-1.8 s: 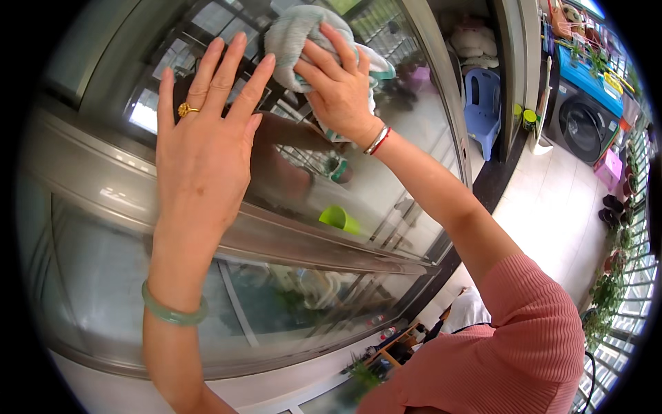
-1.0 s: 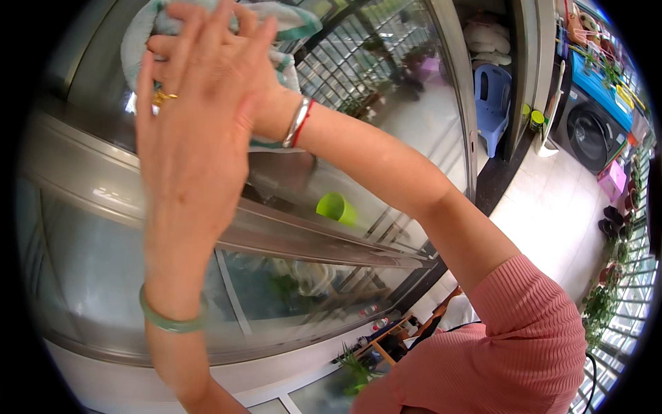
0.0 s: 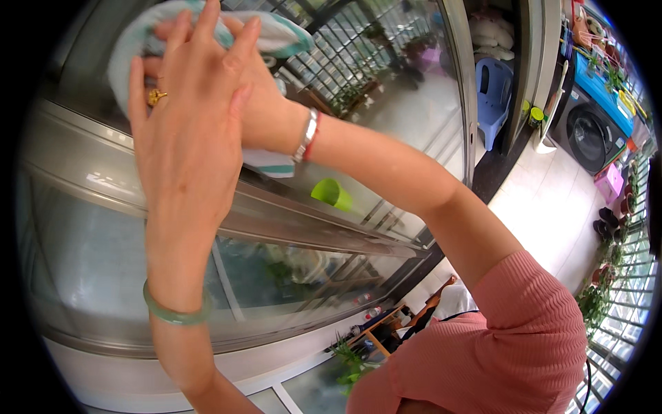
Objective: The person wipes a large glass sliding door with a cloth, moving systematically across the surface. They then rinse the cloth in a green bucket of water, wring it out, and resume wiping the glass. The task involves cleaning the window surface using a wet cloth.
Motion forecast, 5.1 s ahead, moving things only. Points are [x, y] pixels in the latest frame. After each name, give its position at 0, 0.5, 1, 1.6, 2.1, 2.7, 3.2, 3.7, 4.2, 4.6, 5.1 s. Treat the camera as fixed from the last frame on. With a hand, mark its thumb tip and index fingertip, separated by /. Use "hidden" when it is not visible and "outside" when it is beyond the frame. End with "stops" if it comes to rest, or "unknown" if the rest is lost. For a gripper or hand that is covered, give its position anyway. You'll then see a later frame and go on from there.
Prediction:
white cloth with teal stripes: [207, 57] [351, 164] [335, 47] outside [442, 117] [421, 35] [367, 12] hidden hidden hidden hidden
left hand: [233, 89]/[245, 33] [339, 194]/[341, 141] [355, 104]/[338, 43] [403, 65]/[390, 6] [414, 156]/[431, 120] [387, 70]/[395, 26] [349, 54]/outside [145, 53]/[116, 22] [171, 37]/[139, 3] [181, 48]/[139, 8] [172, 53]/[138, 7]
right hand: [172, 120]/[143, 86] [328, 192]/[313, 181] [315, 98]/[322, 53] outside [426, 114]/[443, 110] [407, 19]/[429, 7] [344, 47]/[353, 16] unknown

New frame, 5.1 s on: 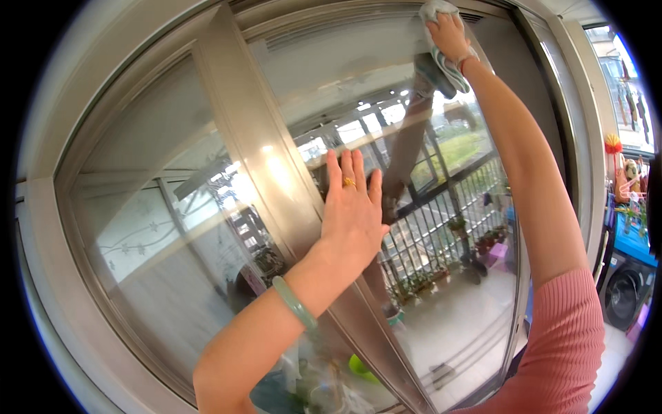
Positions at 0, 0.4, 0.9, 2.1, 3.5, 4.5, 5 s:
white cloth with teal stripes: [445, 39] [474, 223] [264, 122] [173, 144] [96, 173] [218, 402] [151, 349]
left hand: [382, 223]/[374, 171] [388, 213]/[373, 167] [372, 292]/[352, 245] [186, 184]/[162, 141] [84, 174]/[79, 142] outside/[221, 406] [171, 359]/[146, 343]
right hand: [423, 22]/[429, 13] [475, 227]/[469, 211] [244, 135]/[213, 109] [157, 124]/[139, 106] [102, 175]/[85, 168] outside/[245, 413] [178, 350]/[173, 356]

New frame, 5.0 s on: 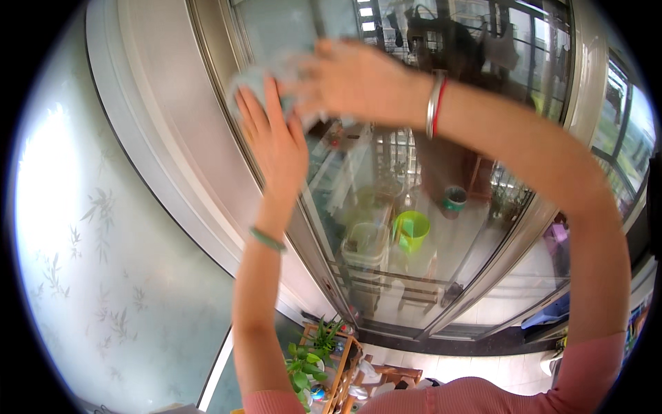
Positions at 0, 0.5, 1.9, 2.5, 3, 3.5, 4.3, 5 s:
white cloth with teal stripes: [274, 88] hidden [312, 194] [349, 37] [394, 189] [492, 3] [521, 54] [466, 222]

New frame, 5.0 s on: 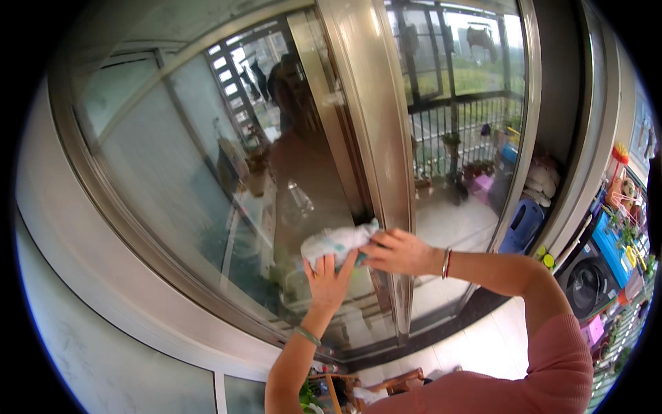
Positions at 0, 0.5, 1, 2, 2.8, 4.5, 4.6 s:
white cloth with teal stripes: [337, 244] [256, 14] [293, 129] hidden [288, 210] [284, 305] [294, 309]
left hand: [345, 265]/[355, 249] [235, 23]/outside [308, 161]/[316, 122] [291, 131]/[296, 96] [329, 222]/[298, 199] [306, 312]/[288, 305] [314, 316]/[297, 309]
right hand: [380, 262]/[368, 259] [288, 18]/[267, 12] [349, 154]/[332, 155] unknown

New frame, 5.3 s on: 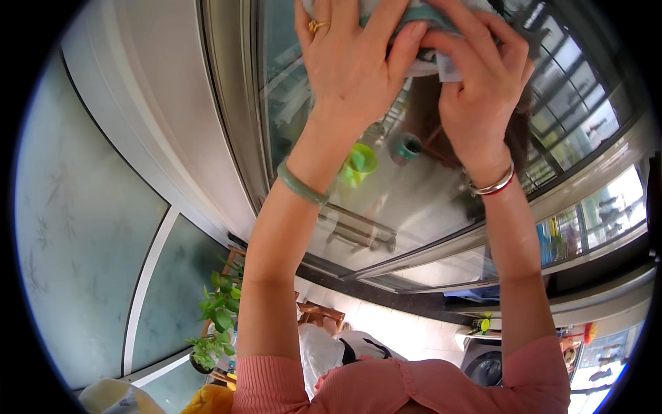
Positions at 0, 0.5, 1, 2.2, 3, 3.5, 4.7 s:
white cloth with teal stripes: [419, 26] [290, 192] [325, 51] [287, 62] [342, 224] [453, 111] [489, 136]
left hand: [414, 28]/outside [302, 207]/[285, 192] [352, 85]/[330, 44] [302, 64]/[278, 29] [358, 236]/[341, 221] [447, 73]/[455, 31] [507, 168]/[527, 143]
right hand: [451, 64]/[428, 48] [313, 210]/[308, 204] [386, 110]/[370, 91] [334, 86]/[325, 74] [369, 238]/[363, 233] [454, 118]/[454, 102] [530, 171]/[541, 166]

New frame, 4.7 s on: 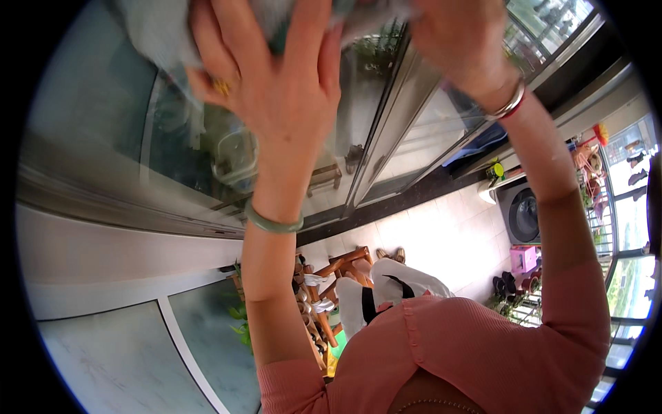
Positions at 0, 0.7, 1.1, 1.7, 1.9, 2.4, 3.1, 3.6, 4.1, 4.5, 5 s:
white cloth with teal stripes: [264, 23] [345, 150] outside [341, 163] [359, 76] outside [472, 82] [475, 58] [504, 7] [437, 67] [484, 34]
left hand: [334, 28]/outside [369, 173]/[355, 157] outside [332, 183]/[350, 172] [342, 123]/[374, 101] [422, 53]/[454, 24] [452, 116]/[482, 99] [448, 81]/[469, 58] outside [429, 102]/[452, 75] [467, 65]/[499, 41]
right hand: [374, 4]/outside [379, 153]/[373, 151] outside [369, 179]/[367, 175] [406, 120]/[404, 108] [427, 74]/[441, 41] [443, 134]/[465, 104] [431, 99]/[459, 66] outside [401, 116]/[428, 86] [445, 56]/[473, 32]

